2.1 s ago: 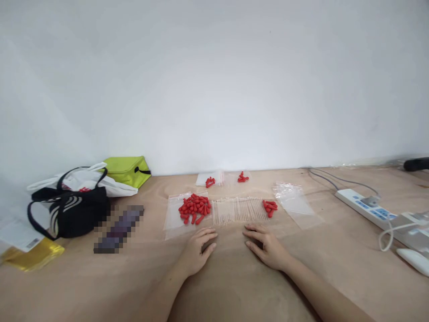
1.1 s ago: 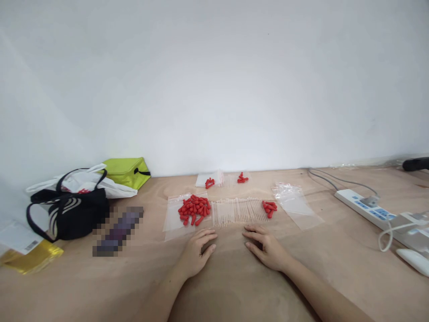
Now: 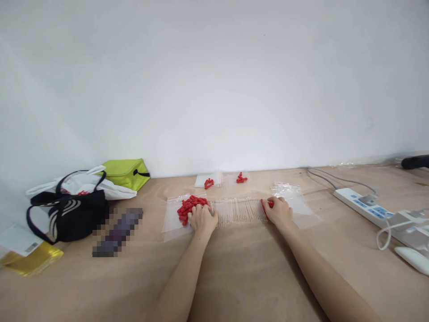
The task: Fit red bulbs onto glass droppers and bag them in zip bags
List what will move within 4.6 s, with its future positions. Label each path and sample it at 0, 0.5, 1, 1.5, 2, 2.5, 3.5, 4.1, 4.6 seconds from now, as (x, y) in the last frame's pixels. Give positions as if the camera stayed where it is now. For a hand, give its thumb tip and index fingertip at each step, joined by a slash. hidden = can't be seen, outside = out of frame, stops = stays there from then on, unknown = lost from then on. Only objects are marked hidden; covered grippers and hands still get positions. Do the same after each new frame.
red rubber bulb: (263, 204) (262, 199) (240, 231) (240, 234) (239, 233) (238, 235) stops
left hand: (215, 210)/(210, 212) (213, 209)/(209, 212) (217, 237)/(216, 242) (227, 237)/(225, 238) (225, 234)/(224, 238) (228, 235)/(229, 239) (230, 236)/(231, 238) (224, 236)/(226, 240) (224, 237)/(227, 242)
right hand: (266, 201)/(268, 202) (263, 201)/(264, 202) (245, 235)/(241, 231) (239, 236)/(235, 234) (239, 236)/(236, 238) (237, 237)/(233, 239) (236, 237)/(235, 239) stops

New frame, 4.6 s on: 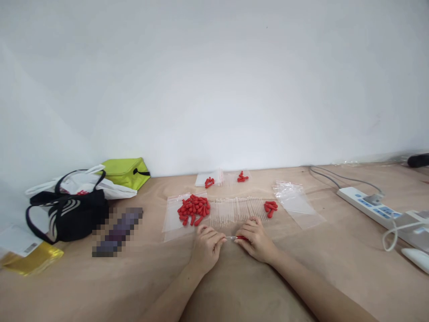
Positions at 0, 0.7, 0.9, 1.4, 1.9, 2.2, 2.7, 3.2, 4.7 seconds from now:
red rubber bulb: (241, 238) (244, 221) (258, 198) (277, 199) stops
glass dropper tube: (229, 238) (229, 230) (255, 220) (265, 218) (276, 216) (283, 214) stops
red rubber bulb: hidden hidden hidden hidden (266, 205) (244, 235) (247, 230) (244, 230) (244, 240)
glass dropper tube: hidden hidden hidden hidden hidden hidden (221, 206) (228, 230) (232, 239)
left hand: (225, 237)/(228, 242) (228, 236)/(230, 234) (227, 236)/(229, 228) (226, 235)/(230, 234) (219, 214)/(215, 212) (221, 208)/(216, 210) (219, 208)/(217, 212) (218, 235)/(225, 232) (225, 240)/(234, 240)
right hand: (236, 240)/(235, 241) (236, 227)/(236, 223) (256, 203)/(253, 198) (274, 201)/(276, 200) (264, 208)/(262, 209) (243, 239)/(239, 238) (246, 234)/(241, 228) (243, 234)/(237, 229) (240, 243)/(238, 244)

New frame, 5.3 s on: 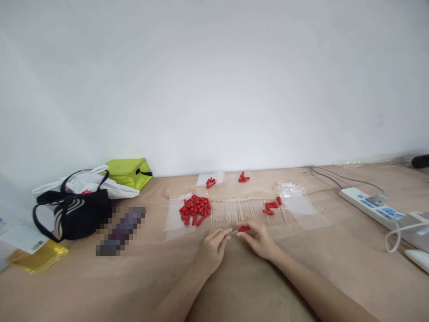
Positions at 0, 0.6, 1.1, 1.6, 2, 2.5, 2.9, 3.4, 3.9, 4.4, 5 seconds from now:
red rubber bulb: (244, 229) (279, 196) (277, 197) stops
glass dropper tube: (232, 233) (285, 216) stops
red rubber bulb: hidden hidden hidden (267, 208) (247, 224) (246, 225) (243, 227) (244, 230) (244, 234) (247, 236) (249, 236)
glass dropper tube: hidden hidden hidden hidden (226, 206) (230, 226) (232, 229) (232, 231) (233, 234) stops
left hand: (228, 236)/(234, 232) (226, 235)/(225, 220) (225, 235)/(228, 234) (228, 212)/(224, 211) (227, 209)/(224, 212) (224, 230)/(225, 230) (224, 233)/(231, 230) (224, 233)/(232, 231) (222, 233)/(232, 234) (223, 235)/(233, 236) (227, 235)/(234, 237)
right hand: (239, 234)/(237, 228) (275, 200)/(279, 193) (270, 208)/(270, 207) (268, 212)/(265, 213) (251, 227)/(244, 225) (247, 227)/(240, 226) (243, 230)/(237, 228) (243, 233)/(237, 230) (241, 235)/(239, 236) (243, 238)/(241, 238) (243, 239)/(240, 238)

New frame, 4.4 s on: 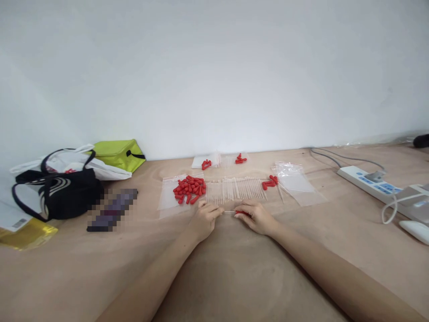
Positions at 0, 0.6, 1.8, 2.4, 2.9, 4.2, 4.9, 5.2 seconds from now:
red rubber bulb: (239, 212) (241, 212) (275, 170) hidden hidden (281, 179) stops
glass dropper tube: (228, 212) (228, 212) (281, 190) hidden hidden (283, 194) stops
red rubber bulb: hidden hidden hidden (266, 183) (262, 176) (240, 203) (239, 207) (240, 209)
left hand: (216, 213)/(226, 214) (220, 213)/(227, 215) (226, 217)/(228, 212) (222, 212)/(221, 211) (226, 187)/(220, 189) (222, 207)/(226, 205) (220, 209)/(228, 211) (220, 210)/(228, 213)
right hand: (236, 215)/(234, 215) (236, 216)/(233, 215) (274, 176)/(278, 164) (263, 185)/(271, 188) (264, 180)/(267, 184) (241, 207)/(238, 206) (239, 209)/(234, 210) (237, 212)/(234, 215)

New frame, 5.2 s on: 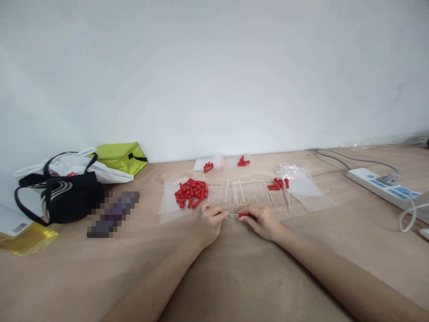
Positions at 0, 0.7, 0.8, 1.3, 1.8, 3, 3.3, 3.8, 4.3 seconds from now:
red rubber bulb: (287, 182) (287, 182) (287, 182) hidden hidden (313, 207) (309, 208) stops
glass dropper tube: (289, 198) (289, 198) (289, 198) hidden hidden (284, 210) (289, 209) stops
red rubber bulb: (244, 215) (242, 210) (245, 203) (285, 177) hidden (318, 204) stops
glass dropper tube: (233, 215) (232, 212) (232, 210) (291, 196) hidden hidden (297, 207) stops
red rubber bulb: hidden hidden hidden hidden (274, 187) (273, 178) (251, 206) (243, 214) (244, 216)
glass dropper tube: hidden hidden hidden hidden hidden hidden (229, 206) (229, 214) (231, 217)
left hand: (223, 215)/(231, 218) (229, 215)/(234, 214) (232, 218)/(236, 210) (230, 217)/(233, 209) (224, 212)/(226, 209) (228, 187)/(225, 189) (222, 208)/(222, 211) (221, 215)/(225, 217) (221, 218)/(229, 218)
right hand: (241, 217)/(238, 220) (238, 215)/(234, 213) (240, 207)/(237, 199) (282, 179)/(285, 174) (276, 189)/(276, 189) (275, 183)/(270, 178) (251, 210)/(248, 207) (242, 218)/(236, 215) (242, 220)/(238, 221)

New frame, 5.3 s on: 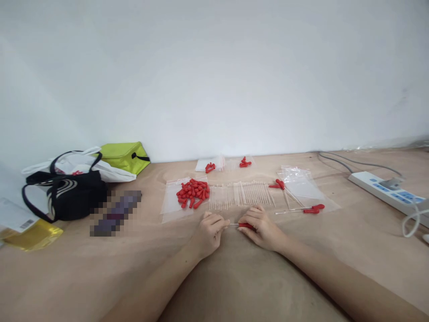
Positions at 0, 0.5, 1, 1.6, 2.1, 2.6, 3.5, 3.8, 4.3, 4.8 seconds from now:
red rubber bulb: (245, 225) (250, 202) (275, 175) (270, 187) stops
glass dropper tube: (231, 224) (233, 211) (280, 194) (281, 201) stops
red rubber bulb: (273, 186) (273, 186) (273, 186) (276, 185) (279, 184) (273, 181) (247, 217) (247, 216) (241, 219) (241, 221)
left hand: (225, 225)/(232, 227) (228, 225)/(230, 206) (227, 226)/(233, 213) (227, 225)/(231, 219) (225, 205)/(225, 206) (245, 190)/(239, 190) (217, 224)/(219, 226) (224, 219)/(223, 222) (226, 219)/(225, 222) (228, 221)/(227, 226)
right hand: (240, 229)/(239, 229) (248, 203)/(248, 197) (277, 178)/(275, 166) (278, 183)/(271, 181) (280, 187)/(277, 187) (274, 186)/(273, 182) (250, 221)/(242, 216) (246, 216)/(241, 218) (243, 221)/(241, 225) (242, 223)/(237, 224)

